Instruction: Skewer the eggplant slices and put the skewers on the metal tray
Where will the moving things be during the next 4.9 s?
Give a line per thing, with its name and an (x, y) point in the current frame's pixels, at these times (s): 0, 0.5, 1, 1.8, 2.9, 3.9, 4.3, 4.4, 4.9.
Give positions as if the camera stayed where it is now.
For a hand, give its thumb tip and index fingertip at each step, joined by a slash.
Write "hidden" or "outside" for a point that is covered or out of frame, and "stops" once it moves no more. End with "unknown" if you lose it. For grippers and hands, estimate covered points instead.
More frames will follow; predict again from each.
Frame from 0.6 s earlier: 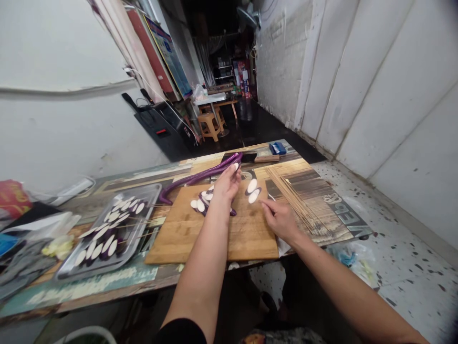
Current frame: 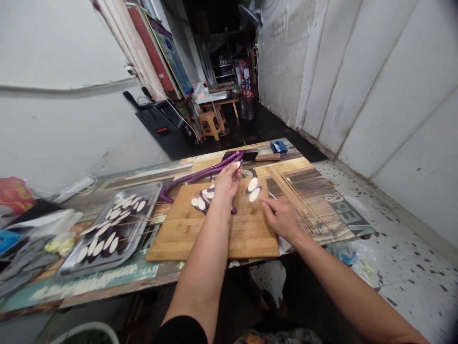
bamboo skewer with eggplant slices: (253, 190) (254, 190) (253, 190) (254, 190) (260, 182) (261, 183) (261, 183) (260, 181) (248, 190)
oval eggplant slice: (237, 166) (237, 167) (237, 166) (241, 169) (253, 176) (254, 176) (254, 177) (253, 177) (240, 184)
oval eggplant slice: hidden hidden hidden hidden hidden hidden (240, 183) (239, 183) (238, 167)
left hand: (237, 164)/(236, 163) (238, 165)/(236, 163) (238, 165)/(238, 164) (241, 167)/(239, 165) (241, 167)/(242, 167) (237, 189)/(235, 187) (244, 181)/(243, 179) (242, 175)/(239, 174) (232, 167)/(232, 166)

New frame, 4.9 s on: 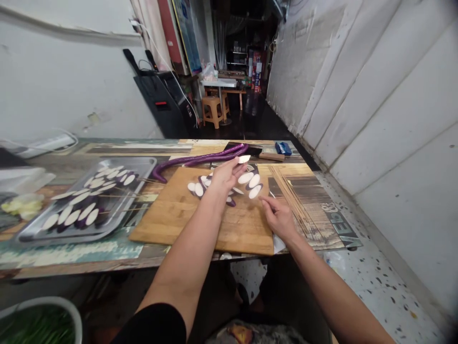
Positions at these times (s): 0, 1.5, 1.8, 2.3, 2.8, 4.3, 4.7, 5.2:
bamboo skewer with eggplant slices: (253, 184) (252, 184) (253, 184) (252, 184) (253, 183) (255, 180) (257, 177) (268, 171)
oval eggplant slice: (245, 178) (245, 179) (245, 179) (244, 179) (245, 179) (247, 176) (250, 173) (263, 166)
oval eggplant slice: (244, 160) (243, 156) (243, 157) (242, 155) (242, 156) (249, 161) (254, 162) (270, 155)
left hand: (238, 158)/(238, 158) (237, 157)/(237, 156) (239, 158)/(238, 157) (237, 157)/(237, 157) (238, 157)/(237, 158) (249, 163)/(243, 164) (248, 159)/(247, 162) (268, 172)/(268, 174)
right hand: (264, 202)/(258, 198) (264, 202)/(257, 197) (264, 202)/(257, 197) (264, 203)/(257, 197) (264, 203)/(257, 197) (265, 199)/(258, 195) (266, 197)/(259, 192) (273, 193)/(267, 191)

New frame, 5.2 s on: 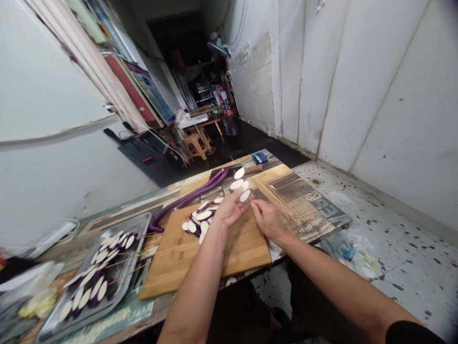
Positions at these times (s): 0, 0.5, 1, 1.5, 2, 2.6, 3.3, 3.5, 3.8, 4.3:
bamboo skewer with eggplant slices: (243, 186) (245, 186) (242, 191) (241, 196) (237, 200) (244, 193) (245, 193) (245, 193) (238, 198) (238, 199)
oval eggplant slice: (237, 184) (239, 184) (236, 186) (234, 192) (231, 199) (238, 191) (239, 191) (238, 190) (232, 197) (231, 199)
oval eggplant slice: (239, 173) (242, 174) (239, 177) (234, 182) (229, 186) (241, 183) (242, 182) (241, 181) (233, 186) (232, 187)
small oval eggplant slice: hidden hidden hidden hidden hidden hidden (226, 186) (227, 184) (221, 183) (213, 181)
left hand: (243, 188)/(245, 188) (252, 192)/(251, 193) (247, 188)/(246, 189) (239, 187)/(238, 189) (231, 184)/(234, 186) (225, 208)/(225, 201) (232, 189)/(225, 187) (228, 185)/(225, 184) (220, 185)/(220, 183) (218, 186)/(216, 184)
right hand: (254, 204)/(249, 204) (253, 204)/(250, 207) (252, 206)/(248, 208) (251, 209)/(247, 213) (249, 212)/(244, 215) (253, 206)/(248, 209) (253, 206)/(248, 208) (253, 207)/(248, 208) (250, 211)/(244, 212) (250, 212)/(244, 212)

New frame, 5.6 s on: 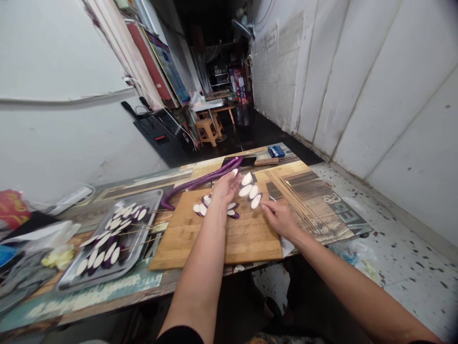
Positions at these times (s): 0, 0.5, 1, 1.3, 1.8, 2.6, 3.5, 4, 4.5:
oval eggplant slice: (245, 190) (246, 190) (245, 190) (245, 191) (245, 191) (246, 191) (245, 190) (253, 184) (253, 184)
oval eggplant slice: (247, 179) (246, 179) (247, 179) (246, 179) (246, 179) (247, 180) (246, 179) (256, 174) (256, 174)
small oval eggplant slice: (235, 173) (235, 173) (235, 173) (236, 172) (236, 173) (235, 173) (236, 174) (240, 193) (243, 201)
left hand: (235, 173)/(235, 171) (235, 173)/(235, 172) (235, 173)/(235, 171) (235, 173)/(235, 172) (235, 173)/(235, 172) (235, 172)/(235, 172) (236, 172)/(235, 172) (238, 188)/(237, 187) (234, 191)/(232, 189)

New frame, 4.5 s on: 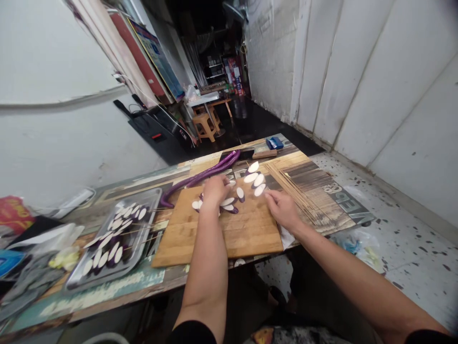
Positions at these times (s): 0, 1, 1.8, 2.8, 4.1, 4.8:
bamboo skewer with eggplant slices: (257, 180) (247, 187) (247, 188) (248, 187) stops
oval eggplant slice: (250, 178) (241, 188) (240, 188) (241, 188) (241, 187) (243, 185)
oval eggplant slice: (253, 167) (241, 176) (240, 176) (241, 176) (242, 176) (245, 173)
oval eggplant slice: (230, 183) (227, 166) (224, 169) (229, 170) (230, 171) (238, 172)
left hand: (232, 186)/(230, 184) (226, 168)/(224, 167) (227, 169)/(227, 168) (229, 169)/(227, 169) (231, 169)/(228, 168) (239, 170)/(236, 171)
right hand: (267, 195)/(261, 196) (262, 202)/(255, 201) stops

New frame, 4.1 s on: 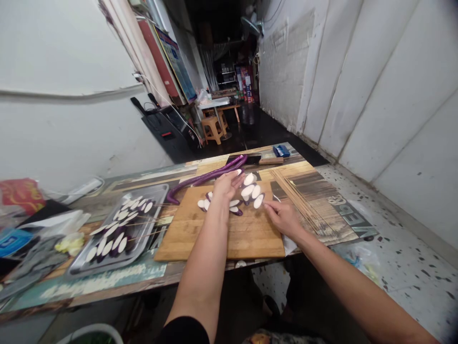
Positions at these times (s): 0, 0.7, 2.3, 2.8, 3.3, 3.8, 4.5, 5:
bamboo skewer with eggplant slices: (254, 190) (256, 188) (109, 219) hidden hidden hidden hidden hidden
bare bamboo skewer: hidden hidden hidden hidden hidden (296, 183) (256, 188) (254, 189)
right hand: (267, 206)/(259, 204) (268, 204)/(260, 203) (122, 214)/(144, 212) (283, 171)/(287, 173) (304, 194)/(304, 190) (300, 187)/(301, 188) (258, 188)/(252, 189) (257, 191)/(249, 188)

